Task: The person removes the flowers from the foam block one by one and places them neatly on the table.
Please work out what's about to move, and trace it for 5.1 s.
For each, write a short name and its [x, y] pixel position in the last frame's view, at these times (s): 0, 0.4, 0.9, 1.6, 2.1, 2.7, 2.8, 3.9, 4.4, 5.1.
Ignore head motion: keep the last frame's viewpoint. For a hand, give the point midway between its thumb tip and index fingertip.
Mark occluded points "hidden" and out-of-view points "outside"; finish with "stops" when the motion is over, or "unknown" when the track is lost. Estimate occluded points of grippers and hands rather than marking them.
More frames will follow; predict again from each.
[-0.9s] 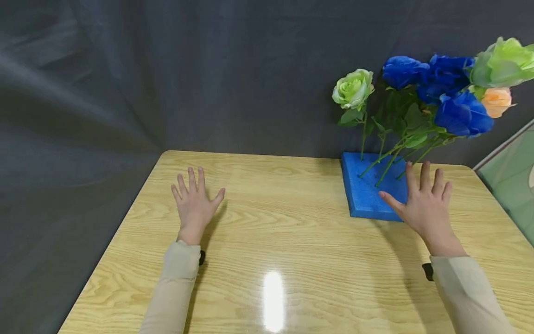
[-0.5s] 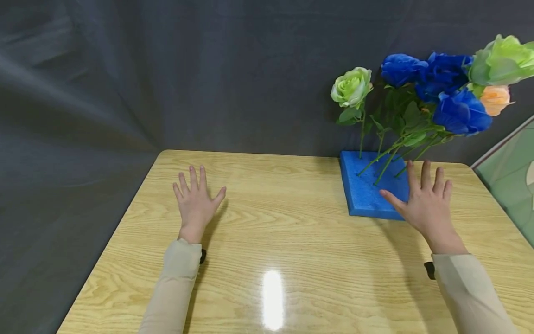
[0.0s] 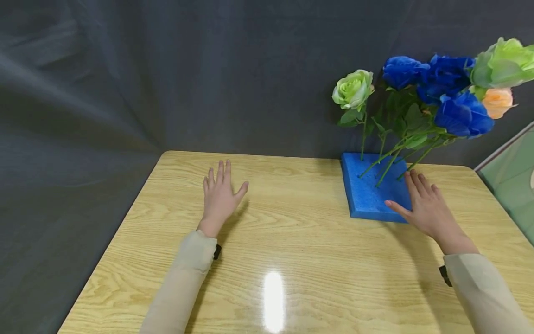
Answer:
blue rose with few leaves: [421, 136] [421, 136] [421, 136] [421, 136] [421, 136] [421, 136] [421, 136] [413, 151] [388, 139] [369, 133]
left hand: [244, 171] [280, 162] [314, 157] [339, 158] [349, 163] [371, 167] [373, 166] [384, 167] [376, 165] [368, 162]
right hand: [403, 185] [405, 193] [396, 198] stops

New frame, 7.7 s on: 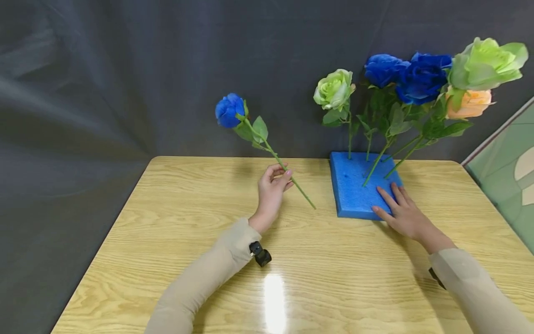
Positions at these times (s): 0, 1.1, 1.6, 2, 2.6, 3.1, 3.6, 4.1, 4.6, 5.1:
blue rose with few leaves: [260, 139] [197, 164] [173, 171] [167, 179] [163, 186] [163, 188] [172, 191] stops
left hand: [296, 169] [207, 187] [182, 192] [172, 196] [166, 202] [166, 203] [168, 206] [169, 206] [185, 193] [242, 189]

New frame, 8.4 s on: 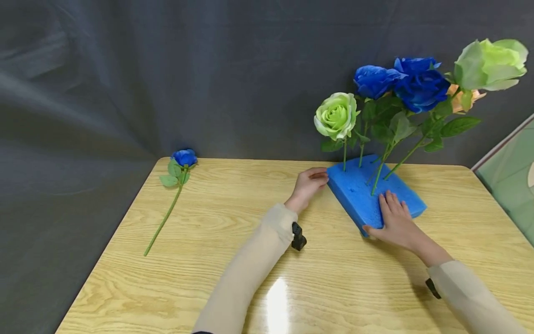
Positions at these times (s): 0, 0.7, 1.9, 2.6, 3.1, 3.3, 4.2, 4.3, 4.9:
small light green rose: [341, 134] [347, 156] [326, 170] [320, 157] [298, 137] [288, 133] [284, 135] [282, 135] [271, 153]
left hand: [333, 174] [346, 175] [342, 173] [344, 169] [340, 154] [334, 156] [317, 167] [314, 168] [291, 189]
right hand: [377, 210] [391, 214] [384, 207] stops

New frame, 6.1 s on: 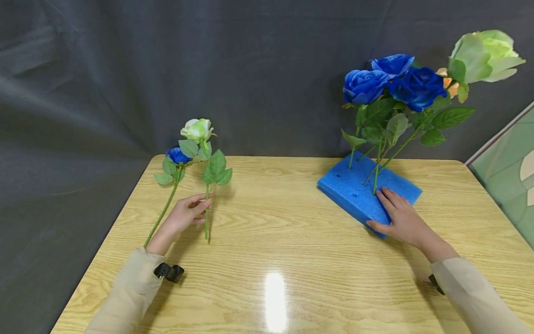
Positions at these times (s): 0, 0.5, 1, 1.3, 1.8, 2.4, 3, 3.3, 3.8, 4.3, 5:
small light green rose: [208, 164] [203, 169] [198, 175] [197, 177] [199, 181] stops
left hand: [216, 198] [206, 201] [201, 205] [196, 207] [197, 210] [199, 213] [195, 209] [211, 198] [264, 197] [299, 195] [333, 184]
right hand: [378, 206] [378, 208] [379, 208] [380, 208] [382, 210] [390, 210] stops

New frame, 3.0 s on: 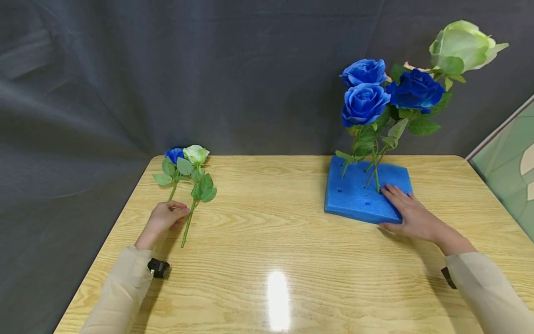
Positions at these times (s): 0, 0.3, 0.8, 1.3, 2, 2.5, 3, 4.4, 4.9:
blue rose with leafy stem: [359, 135] [359, 135] [359, 135] [359, 135] [359, 135] [359, 135] [348, 147] [299, 144] [286, 136]
left hand: [195, 209] [210, 199] [263, 196] [297, 194] [331, 182] [347, 176] [349, 177] [340, 173] [345, 163]

